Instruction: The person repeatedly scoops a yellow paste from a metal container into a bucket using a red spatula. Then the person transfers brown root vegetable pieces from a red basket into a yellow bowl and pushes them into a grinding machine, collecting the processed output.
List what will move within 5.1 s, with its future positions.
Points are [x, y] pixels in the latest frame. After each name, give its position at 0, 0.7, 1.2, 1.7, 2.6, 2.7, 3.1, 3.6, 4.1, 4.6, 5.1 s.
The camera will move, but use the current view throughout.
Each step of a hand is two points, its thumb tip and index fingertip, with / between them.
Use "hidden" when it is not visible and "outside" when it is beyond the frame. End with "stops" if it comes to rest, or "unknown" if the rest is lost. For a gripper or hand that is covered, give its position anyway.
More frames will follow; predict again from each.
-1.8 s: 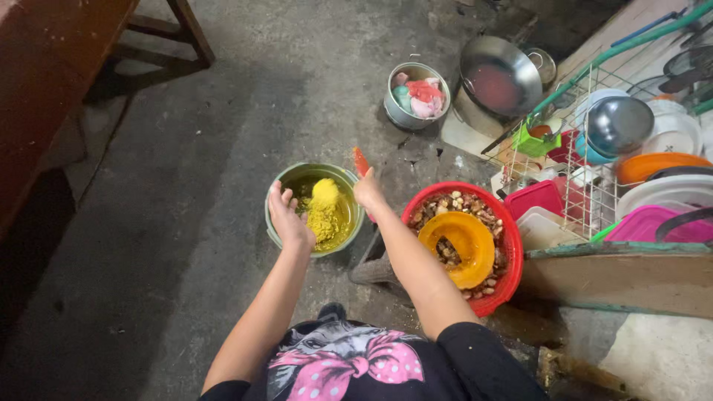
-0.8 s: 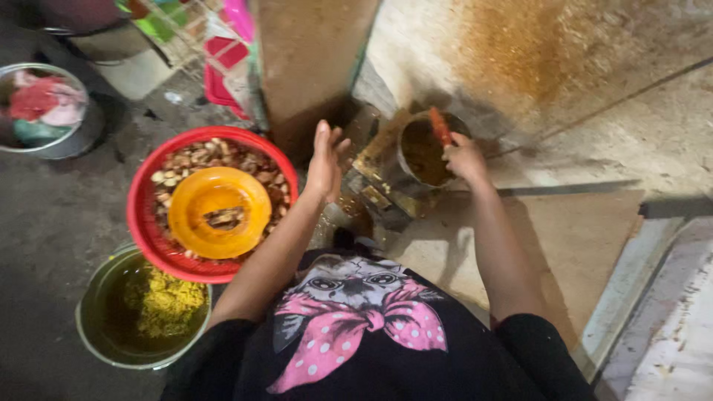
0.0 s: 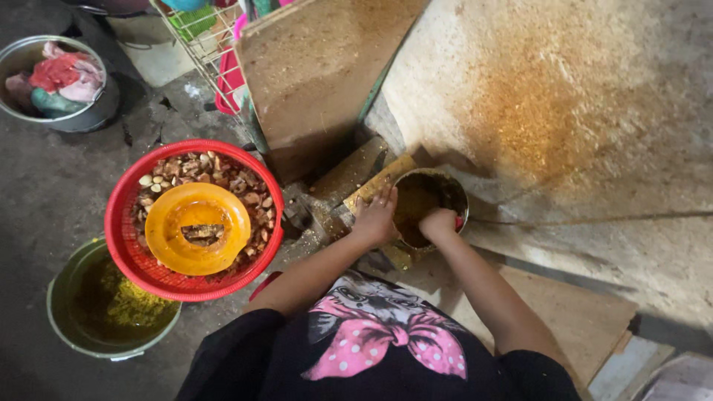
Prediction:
red plastic spatula: [458, 223] [457, 214] hidden hidden [432, 192] [419, 185] [295, 181] [84, 237] [224, 209] [467, 248] hidden
lump of yellow paste: hidden hidden hidden [403, 199] [423, 183] [411, 176] [277, 174] [73, 272] hidden hidden hidden
left hand: [398, 237]/[393, 185] [395, 243]/[389, 189] [397, 243]/[390, 189] [397, 238]/[390, 186] [358, 213]/[335, 185] [345, 204]/[326, 184] [229, 177]/[252, 176] [13, 330]/[39, 312] [127, 221]/[155, 208] [350, 201]/[345, 180] [407, 255]/[396, 196]
right hand: [430, 225]/[432, 226] [421, 225]/[423, 225] [386, 216]/[385, 214] [407, 214]/[409, 216] [433, 197]/[435, 202] [427, 192]/[428, 199] [302, 184]/[314, 187] [119, 253]/[97, 228] [239, 228]/[236, 226] [463, 254]/[460, 253] [433, 225]/[428, 228]

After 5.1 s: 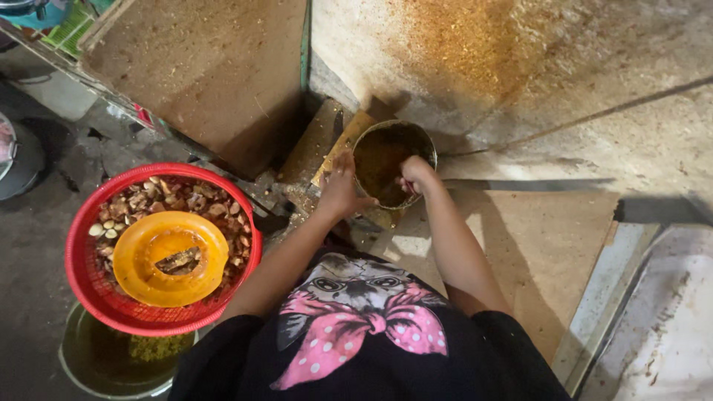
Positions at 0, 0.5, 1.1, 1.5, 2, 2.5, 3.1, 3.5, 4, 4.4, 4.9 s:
red plastic spatula: hidden hidden hidden hidden hidden hidden hidden [406, 145] [292, 168] [120, 266] [98, 289]
lump of yellow paste: hidden hidden hidden hidden hidden hidden [369, 151] [393, 141] [276, 172] [103, 277] hidden
left hand: [375, 204]/[347, 148] [374, 198]/[345, 142] [371, 195]/[343, 140] [371, 196]/[343, 139] [372, 198]/[344, 140] [372, 197]/[343, 140] [373, 191]/[346, 141] [346, 153]/[326, 138] [219, 186]/[246, 168] [58, 377]/[89, 334] [107, 392]/[124, 362]
right hand: [400, 166]/[395, 169] [385, 158]/[382, 162] [390, 149]/[387, 153] [374, 151]/[373, 156] [366, 165]/[366, 170] [353, 179]/[352, 181] [376, 167]/[383, 169] [410, 155]/[404, 153] [299, 177]/[291, 170] [136, 268]/[131, 256] [121, 303]/[95, 281]

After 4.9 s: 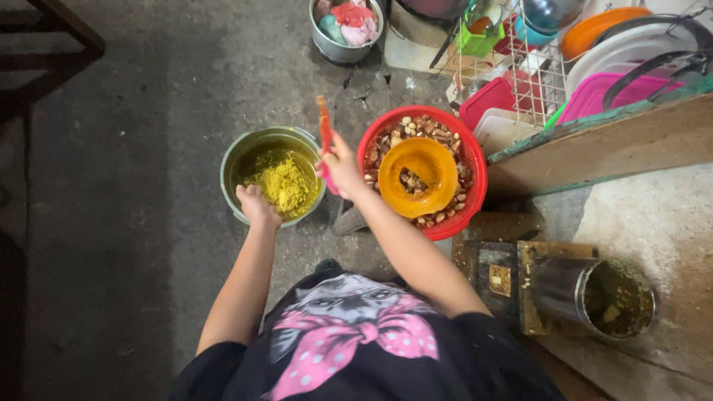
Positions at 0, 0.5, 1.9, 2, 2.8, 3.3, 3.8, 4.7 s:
red plastic spatula: [325, 136] [495, 209] [558, 305] [565, 306] hidden hidden [530, 284] hidden
left hand: [239, 187]/[254, 183] [254, 176]/[267, 171] [521, 281]/[550, 230] [520, 281]/[548, 230] [522, 281]/[551, 231] [522, 286]/[552, 233] [523, 287]/[553, 233] [524, 287]/[544, 225]
right hand: [324, 156]/[328, 131] [497, 229]/[492, 224] [534, 287]/[531, 287] [535, 299]/[534, 295] [496, 288]/[494, 283] [503, 262]/[498, 264] [528, 275]/[533, 279] [508, 260]/[505, 252]

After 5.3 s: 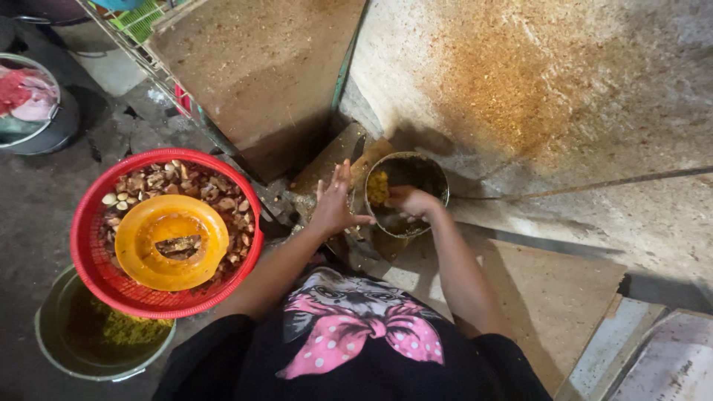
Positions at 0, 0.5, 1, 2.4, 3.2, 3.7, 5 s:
red plastic spatula: hidden [421, 192] [367, 185] [71, 257] [90, 241] [147, 199] [172, 223]
yellow bowl with a hole: [172, 242] [172, 242] [172, 242] [189, 203] [197, 216] [281, 174] [394, 177]
lump of yellow paste: [379, 187] [408, 185] [342, 186] hidden hidden hidden hidden
left hand: [373, 226]/[343, 159] [360, 193]/[350, 155] [311, 176]/[331, 169] [79, 274]/[95, 264] [92, 263]/[108, 255] [155, 224]/[167, 219] [166, 245]/[168, 241]
right hand: [388, 204]/[381, 196] [419, 206]/[413, 202] [366, 203]/[368, 204] [142, 237]/[150, 214] [180, 263]/[181, 227] [244, 230]/[253, 186] [333, 229]/[333, 223]

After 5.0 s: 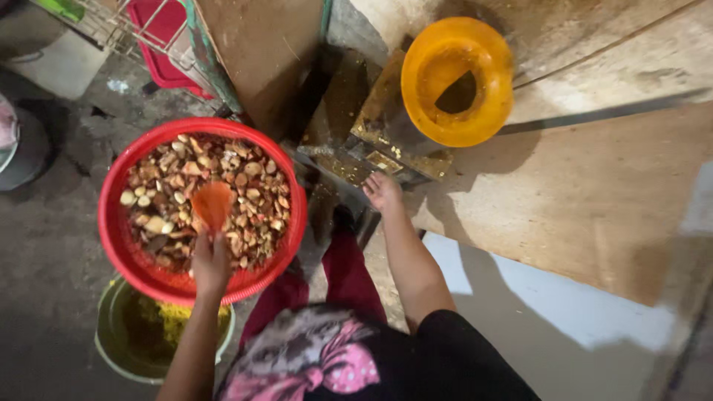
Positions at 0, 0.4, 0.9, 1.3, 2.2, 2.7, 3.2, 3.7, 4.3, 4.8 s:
red plastic spatula: [213, 212] [249, 275] [254, 241] stops
handful of brown root pieces: hidden hidden hidden [169, 200] [181, 199] [275, 120] [453, 45] [446, 48] [441, 68] [439, 71]
left hand: [219, 235]/[218, 231] [236, 287]/[231, 287] [195, 239]/[137, 190] [205, 233]/[145, 186] [209, 225]/[163, 183] [300, 143]/[250, 91] [475, 75]/[438, 17] [471, 64]/[432, 26] [452, 91]/[414, 39] [449, 86]/[430, 40]
right hand: [376, 172]/[373, 166] [369, 169]/[367, 168] [169, 179]/[175, 138] [162, 212]/[177, 181] [180, 177]/[181, 179] [263, 76]/[260, 91] [455, 4]/[448, 9] [433, 13]/[429, 27] [431, 45]/[437, 35] [432, 47]/[434, 27]

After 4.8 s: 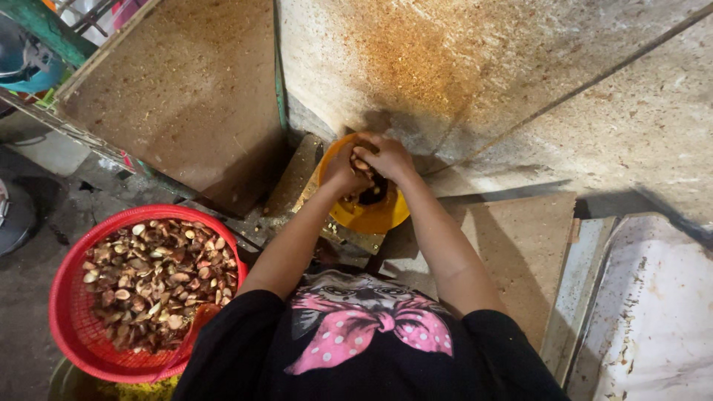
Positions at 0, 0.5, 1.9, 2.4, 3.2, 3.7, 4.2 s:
left hand: [372, 183]/[358, 145] [373, 191]/[351, 148] [361, 181]/[353, 155] [362, 178]/[358, 160] [355, 206]/[363, 175] [357, 203]/[361, 174] [359, 205]/[361, 179]
right hand: [356, 153]/[361, 136] [356, 150]/[361, 142] [387, 166]/[387, 154] [394, 183]/[390, 169] [386, 208]/[387, 187] [381, 206]/[385, 185] [384, 203]/[391, 184]

